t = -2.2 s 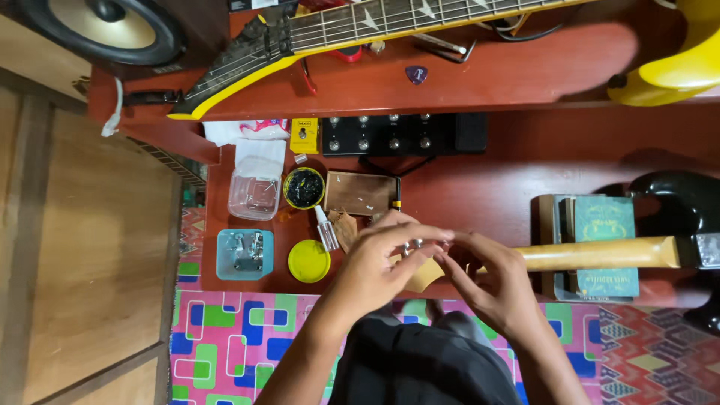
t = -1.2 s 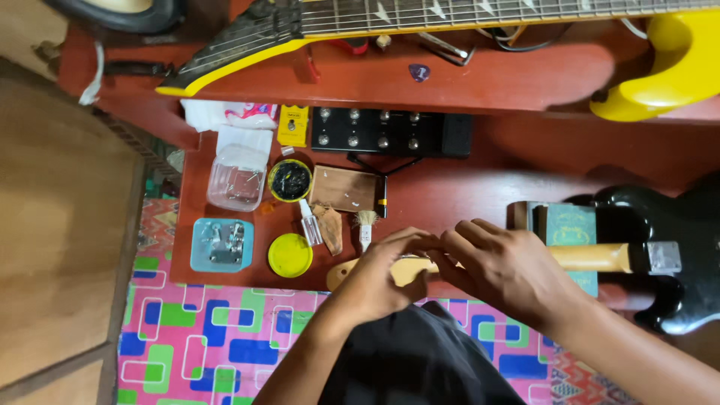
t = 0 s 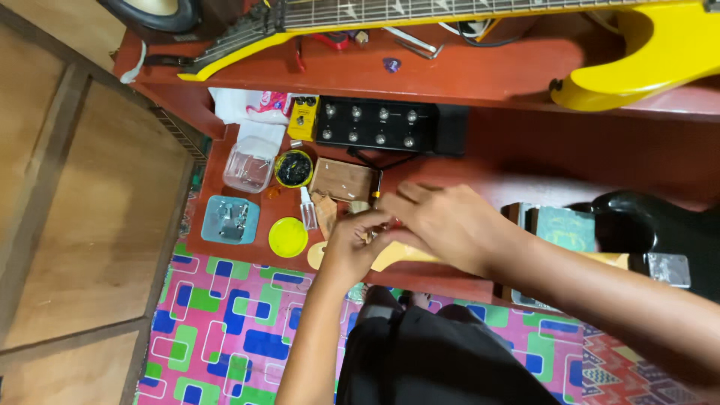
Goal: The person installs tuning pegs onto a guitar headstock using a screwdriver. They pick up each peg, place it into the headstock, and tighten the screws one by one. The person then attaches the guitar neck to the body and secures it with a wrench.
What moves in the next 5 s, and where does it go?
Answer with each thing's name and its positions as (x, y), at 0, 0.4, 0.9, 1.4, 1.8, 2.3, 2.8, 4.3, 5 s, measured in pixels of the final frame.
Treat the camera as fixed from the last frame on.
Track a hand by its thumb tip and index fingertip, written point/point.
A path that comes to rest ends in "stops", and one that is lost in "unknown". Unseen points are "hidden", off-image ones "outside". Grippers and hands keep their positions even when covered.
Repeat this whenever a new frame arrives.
red-handled screwdriver: hidden hidden (191, 230) (173, 217) (139, 223) (241, 228) (337, 218) (214, 256) (199, 238)
black guitar with maple neck: (591, 261) (575, 269) (538, 273) (538, 273) (538, 273) (538, 273) (565, 272) (556, 272) (556, 272)
chrome tuning peg: hidden hidden hidden hidden (189, 240) (262, 252) (353, 226) (366, 231) (366, 231)
left hand: (397, 232)/(398, 221) (403, 246)/(415, 221) (193, 232)/(205, 234) (173, 221)/(184, 222) (155, 231)/(174, 226) (262, 234)/(267, 233) (352, 225)/(353, 218) (221, 256)/(220, 242) (211, 226)/(217, 232)
right hand: (389, 233)/(397, 216) (385, 248)/(401, 221) (228, 254)/(245, 249) (249, 235)/(246, 233) (194, 241)/(194, 246) (243, 252)/(253, 238) (359, 244)/(356, 230) (259, 243)/(255, 232) (251, 236)/(253, 242)

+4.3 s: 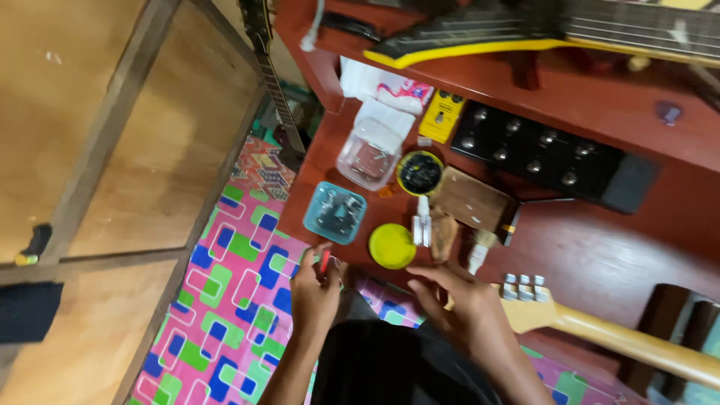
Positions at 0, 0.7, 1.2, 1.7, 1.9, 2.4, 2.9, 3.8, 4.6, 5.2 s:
red-handled screwdriver: (325, 261) (295, 224) (300, 220) (296, 218) (266, 211) (422, 316) (514, 353) (499, 296) (502, 296) (504, 300)
black guitar with maple neck: (652, 351) (652, 351) (652, 351) (652, 351) (652, 351) (652, 351) (652, 351) (679, 357) stops
left hand: (333, 264)/(333, 246) (312, 215)/(315, 222) (313, 212)/(315, 219) (310, 217)/(314, 215) (280, 213)/(273, 225) (452, 320)/(455, 314) (526, 353)/(536, 351) (500, 297)/(519, 285) (502, 298)/(520, 286) (503, 301)/(518, 293)
right hand: (414, 288)/(408, 271) (343, 229)/(344, 237) (334, 232)/(339, 236) (325, 210)/(341, 210) (335, 206)/(334, 211) (460, 320)/(464, 320) (524, 343)/(519, 347) (516, 309)/(524, 302) stops

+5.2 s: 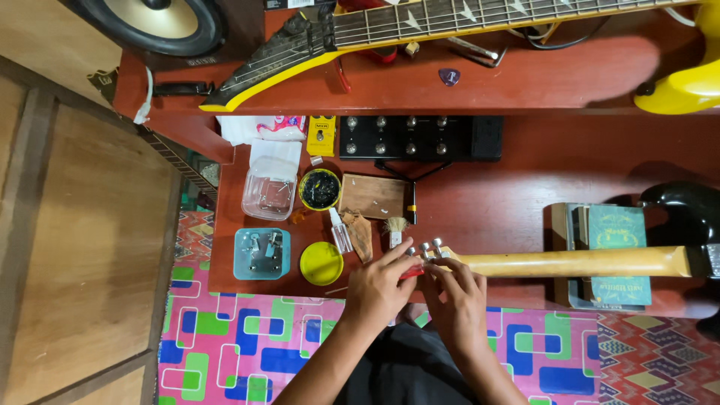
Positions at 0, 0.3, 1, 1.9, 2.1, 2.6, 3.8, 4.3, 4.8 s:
red-handled screwdriver: (411, 272) (415, 275) (418, 290) (489, 269) (491, 267) (490, 268) (477, 274) (459, 266) (453, 260)
left hand: (410, 273)/(419, 261) (415, 274)/(422, 265) (408, 281)/(424, 265) (423, 269)/(416, 247) (421, 269)/(416, 248) (424, 269)/(415, 246) (422, 270)/(414, 245) (481, 286)/(465, 252) (466, 266)/(467, 248)
right hand: (424, 278)/(425, 265) (438, 285)/(427, 271) (411, 297)/(415, 282) (503, 267)/(497, 258) (507, 264)/(500, 257) (504, 266)/(499, 257) (460, 276)/(479, 268) (464, 264)/(467, 268) (452, 262)/(457, 253)

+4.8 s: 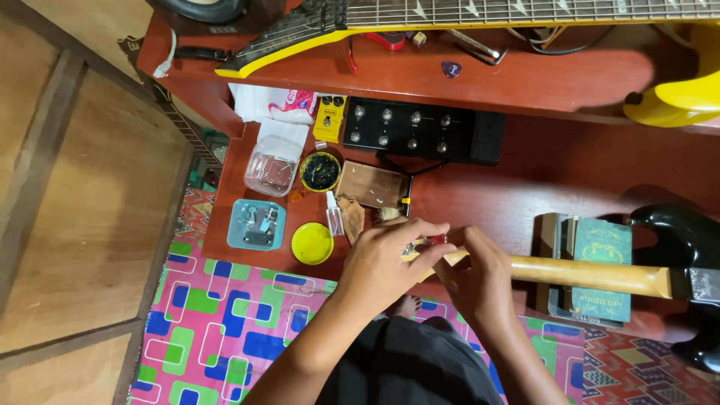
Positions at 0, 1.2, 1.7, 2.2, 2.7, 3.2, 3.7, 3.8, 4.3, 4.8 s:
red-handled screwdriver: (435, 240) hidden (424, 232) (438, 226) (433, 221) (442, 234) (270, 224) (195, 207) (135, 246) (222, 249)
black guitar with maple neck: (585, 275) (585, 273) (584, 272) (585, 273) (594, 275) (596, 274) (539, 272) stops
left hand: (447, 246)/(450, 229) (439, 244)/(444, 231) (438, 246)/(447, 232) (450, 231)/(457, 222) (437, 225)/(443, 206) (454, 240)/(456, 218) (273, 227)/(300, 226) (206, 208)/(231, 196) (139, 242)/(163, 239) (238, 264)/(253, 261)
right hand: (439, 250)/(444, 242) (421, 246)/(433, 246) (430, 249)/(444, 258) (426, 245)/(444, 244) (419, 244)/(422, 232) (434, 255)/(433, 247) (331, 261)/(331, 251) (271, 252)/(274, 237) (257, 223)/(266, 226) (289, 287)/(289, 281)

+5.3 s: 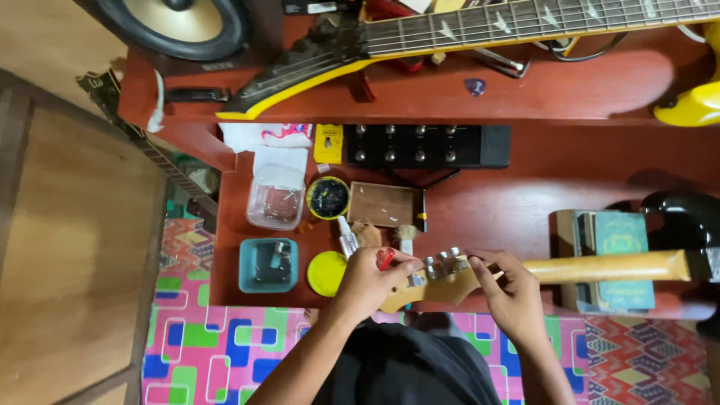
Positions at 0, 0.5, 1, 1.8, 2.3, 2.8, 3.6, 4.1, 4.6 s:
red-handled screwdriver: (385, 259) (403, 268) (394, 263) (237, 298) (242, 294) (208, 330) (411, 307) (402, 305) (398, 298)
black guitar with maple neck: (602, 268) (606, 268) (604, 269) (578, 270) (578, 270) (578, 270) (578, 270) (595, 266) (594, 266)
left hand: (418, 263)/(418, 263) (426, 263)/(418, 265) (425, 258)/(406, 256) (242, 292)/(246, 289) (247, 290)/(250, 279) (241, 310)/(246, 304) (426, 297)/(425, 291) (412, 290)/(415, 275) (410, 289)/(411, 276)
right hand: (472, 262)/(467, 255) (458, 253)/(448, 249) (466, 257)/(456, 253) (270, 263)/(274, 266) (264, 267)/(269, 264) (284, 314)/(291, 317) (441, 297)/(442, 298) (432, 286)/(434, 283) (428, 283)/(430, 285)

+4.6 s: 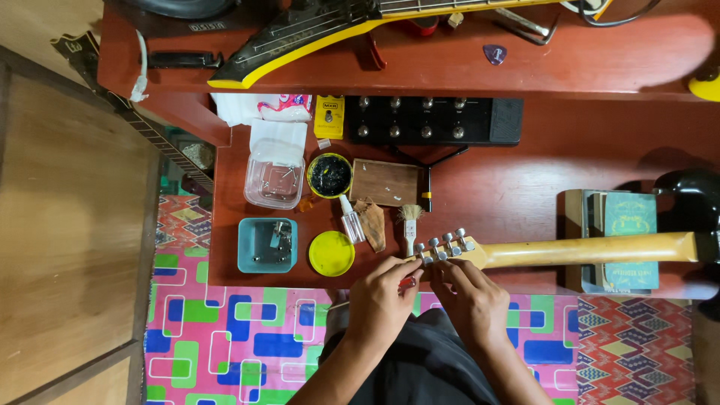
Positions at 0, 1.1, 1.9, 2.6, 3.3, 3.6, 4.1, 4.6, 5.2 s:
red-handled screwdriver: (406, 283) (466, 312) (511, 264) (510, 269) (512, 267) (509, 264) (495, 272) (499, 276) (503, 283)
black guitar with maple neck: (605, 250) (659, 266) (641, 263) (636, 263) (636, 261) (633, 260) (647, 269) (676, 281) (701, 290)
chrome tuning peg: (423, 254) (441, 263) (432, 265) (434, 265) (433, 265) (430, 264) (439, 267) hidden hidden
left hand: (418, 274)/(419, 261) (508, 329)/(491, 261) (440, 269)/(441, 254) (447, 270)/(441, 254) (448, 270)/(440, 256) (438, 269)/(440, 255) (437, 262)/(450, 247) (510, 284)/(521, 278) (503, 282)/(500, 268)
right hand: (436, 268)/(439, 270) (455, 333)/(455, 320) (508, 264)/(495, 271) (506, 270)/(501, 268) (509, 268)/(506, 265) (506, 264)/(493, 265) (470, 270)/(484, 269) (477, 281)/(479, 283) (470, 274)/(483, 268)

